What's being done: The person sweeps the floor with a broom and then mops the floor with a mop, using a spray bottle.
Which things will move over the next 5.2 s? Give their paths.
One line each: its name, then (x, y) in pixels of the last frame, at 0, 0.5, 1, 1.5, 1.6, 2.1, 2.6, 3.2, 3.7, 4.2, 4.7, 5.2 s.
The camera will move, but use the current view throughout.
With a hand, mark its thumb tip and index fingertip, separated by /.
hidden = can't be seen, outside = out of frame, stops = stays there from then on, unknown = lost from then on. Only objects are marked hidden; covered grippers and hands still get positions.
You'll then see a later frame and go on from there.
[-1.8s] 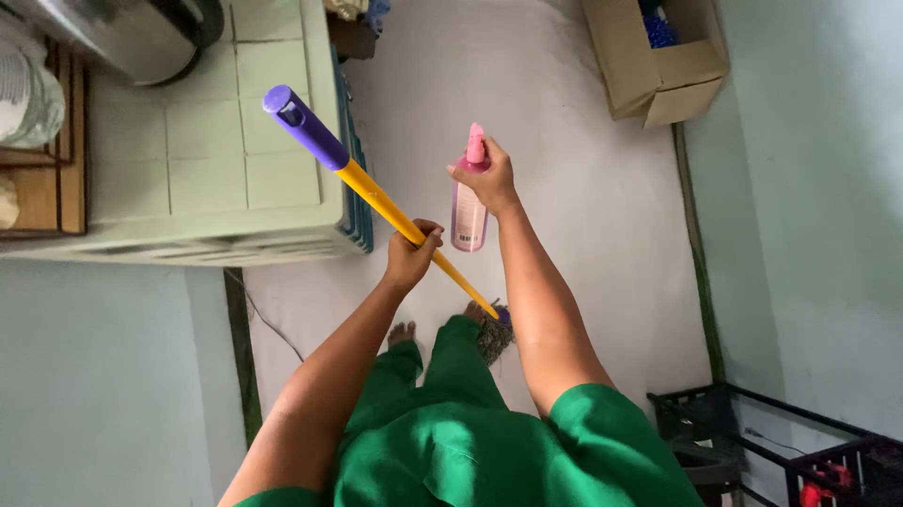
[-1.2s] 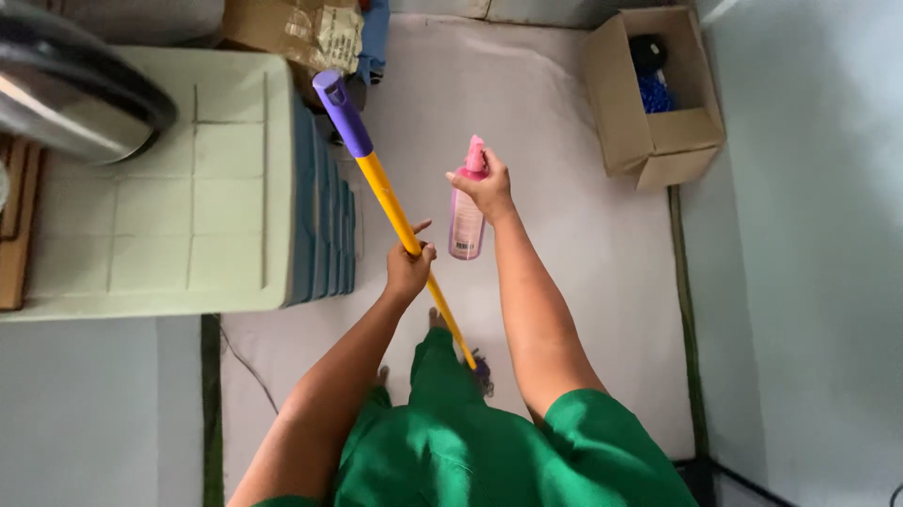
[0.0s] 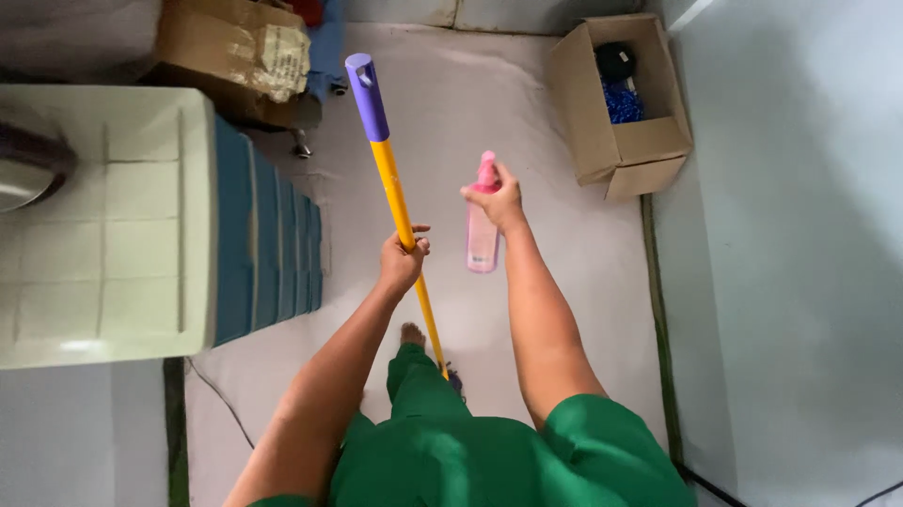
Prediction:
string mop with yellow and purple handle: (409, 246) (344, 353) (307, 405) outside outside outside (394, 314) (471, 222) (447, 115) (596, 90) (586, 93) (446, 79)
pink spray bottle: (484, 220) (242, 241) (82, 299) (85, 314) (85, 314) (85, 314) (85, 314) (85, 314) hidden hidden hidden hidden
left hand: (424, 241)/(427, 232) (362, 358)/(372, 350) (330, 408)/(337, 390) (398, 413)/(408, 404) (429, 441)/(439, 427) (445, 491)/(442, 483) (420, 290)/(416, 282) (492, 235)/(471, 231) (453, 115)/(445, 120) (580, 106)/(574, 109) (581, 111)/(569, 118) (449, 93)/(438, 101)
right hand: (462, 190)/(480, 170) (201, 280)/(221, 192) (54, 333)/(46, 242) outside outside outside (391, 380)/(390, 389) (504, 259)/(501, 278) (470, 143)/(470, 147) (658, 91)/(655, 104) (610, 98)/(615, 108) (472, 83)/(478, 91)

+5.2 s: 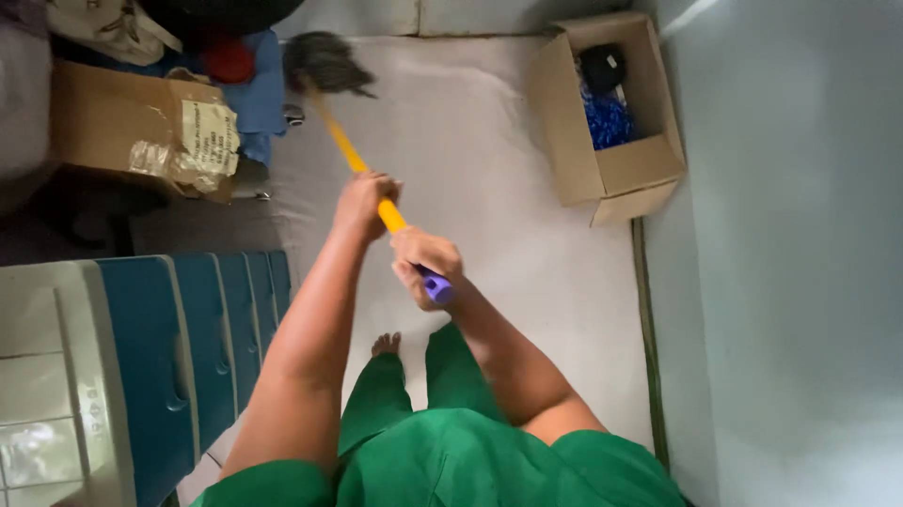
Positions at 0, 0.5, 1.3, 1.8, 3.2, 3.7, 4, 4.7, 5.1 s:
string mop with yellow and purple handle: (384, 207) (468, 197) (613, 267) (608, 234) (544, 221) (499, 196) (482, 187) (516, 234) (455, 190)
left hand: (398, 191)/(387, 200) (481, 202)/(456, 197) (597, 254)/(576, 253) (602, 236)/(585, 226) (528, 211)/(515, 211) (487, 186)/(478, 182) (480, 193)/(470, 169) (525, 227)/(501, 229) (464, 174)/(452, 182)
right hand: (400, 259)/(408, 266) (530, 232)/(520, 238) (693, 325)/(690, 337) (657, 290)/(651, 291) (622, 267)/(618, 278) (543, 243)/(547, 251) (526, 233)/(528, 239) (564, 275)/(560, 272) (489, 220)/(492, 224)

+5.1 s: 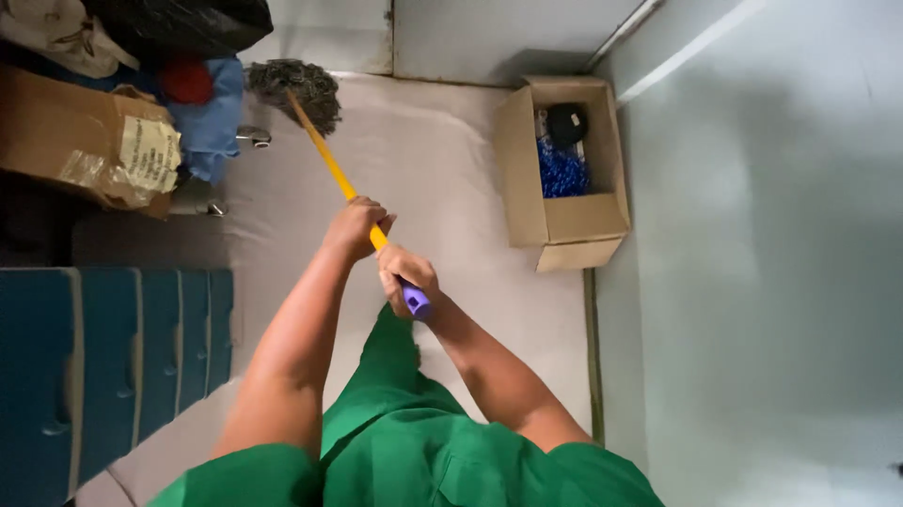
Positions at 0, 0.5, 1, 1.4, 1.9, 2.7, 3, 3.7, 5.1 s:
string mop with yellow and purple handle: (375, 232) (506, 121) (421, 23) outside outside outside outside outside outside
left hand: (395, 216)/(383, 223) (522, 133)/(508, 137) (422, 43)/(417, 51) outside outside (407, 16)/(405, 31) (415, 12)/(416, 26) (476, 42)/(468, 36) (434, 18)/(428, 35)
right hand: (394, 266)/(397, 271) (593, 126)/(580, 137) outside outside outside outside outside outside outside

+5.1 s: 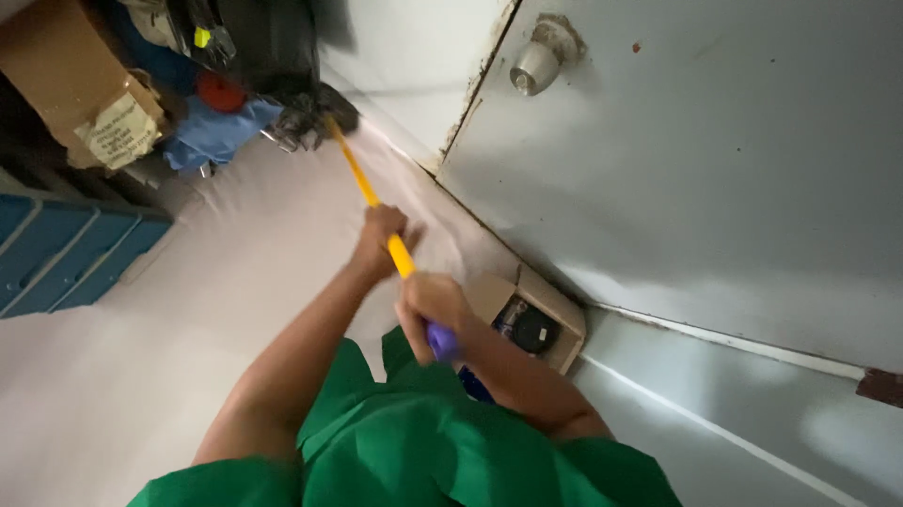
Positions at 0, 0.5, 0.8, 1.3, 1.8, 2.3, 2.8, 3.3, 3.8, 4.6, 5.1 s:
string mop with yellow and purple handle: (395, 244) (434, 241) (401, 234) (415, 261) (264, 330) (208, 417) (156, 441) (149, 487) (23, 326) outside outside
left hand: (417, 226)/(398, 237) (452, 229)/(431, 237) (417, 226)/(407, 231) (451, 267)/(432, 257) (324, 317)/(319, 312) (271, 387)/(255, 377) (232, 382)/(221, 382) (229, 425)/(228, 422) (116, 326)/(113, 302) (199, 456)/(182, 449) (239, 484)/(269, 451)
right hand: (402, 304)/(427, 314) (473, 290)/(472, 290) (430, 284)/(442, 287) (447, 347)/(450, 355) (227, 470)/(252, 470) outside outside outside outside outside outside

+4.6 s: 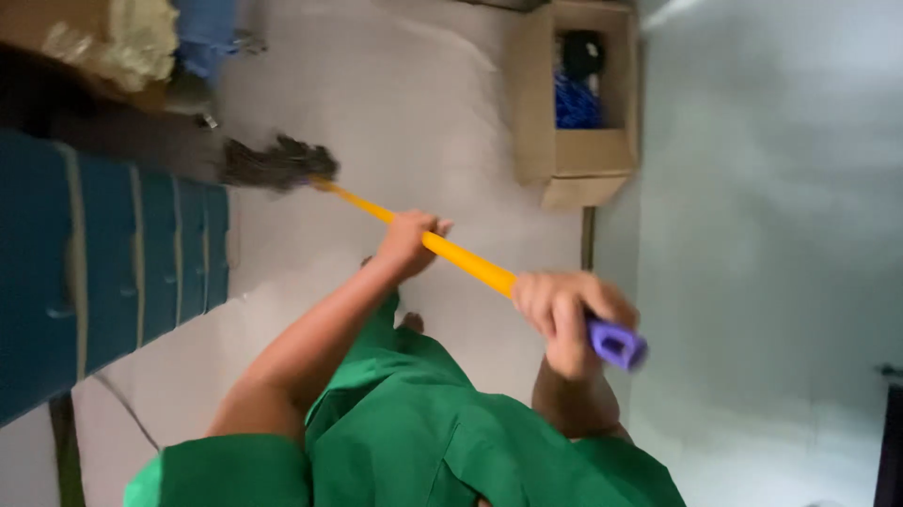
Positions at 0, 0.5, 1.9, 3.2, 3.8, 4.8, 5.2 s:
string mop with yellow and purple handle: (427, 239) (485, 236) (504, 391) outside (375, 445) outside outside
left hand: (444, 224)/(427, 233) (480, 253)/(483, 210) (503, 366)/(513, 365) outside (390, 401)/(377, 401) outside outside
right hand: (548, 286)/(558, 318) (506, 301)/(505, 304) outside outside outside outside outside

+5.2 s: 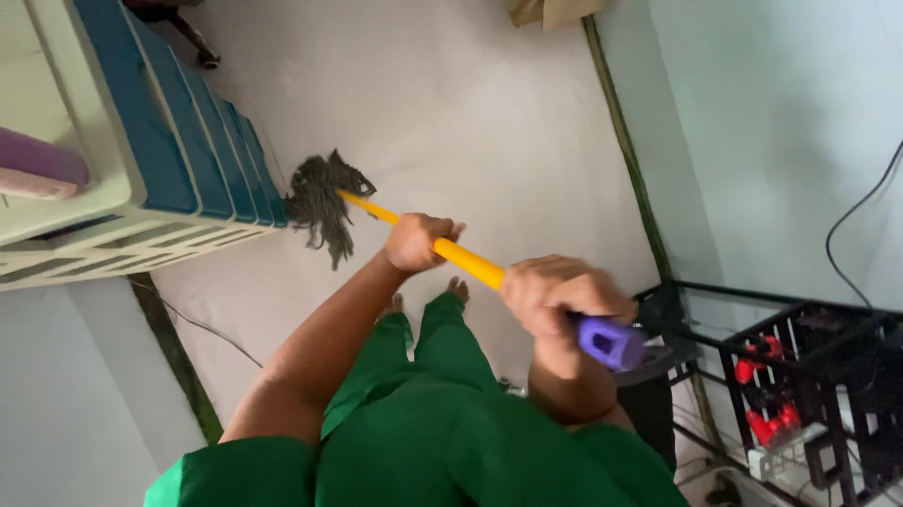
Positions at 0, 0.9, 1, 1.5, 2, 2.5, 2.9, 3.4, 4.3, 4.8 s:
string mop with yellow and purple handle: (440, 246) (527, 83) (520, 75) (498, 137) (518, 105) (567, 120) (668, 232) (609, 230) (655, 255) (670, 199)
left hand: (462, 230)/(440, 241) (527, 101)/(513, 98) (511, 94)/(498, 92) (502, 153)/(476, 165) (513, 114)/(498, 126) (552, 145)/(533, 142) (646, 268)/(634, 265) (570, 258)/(583, 257) (614, 272)/(601, 271) (628, 202)/(623, 200)
right hand: (539, 304)/(549, 308) (593, 114)/(596, 125) (586, 101)/(586, 114) (639, 89)/(642, 118) (635, 111)/(633, 113) (669, 152)/(672, 162) outside/(896, 311) (809, 314)/(782, 316) (792, 323)/(806, 329) (757, 258)/(743, 277)

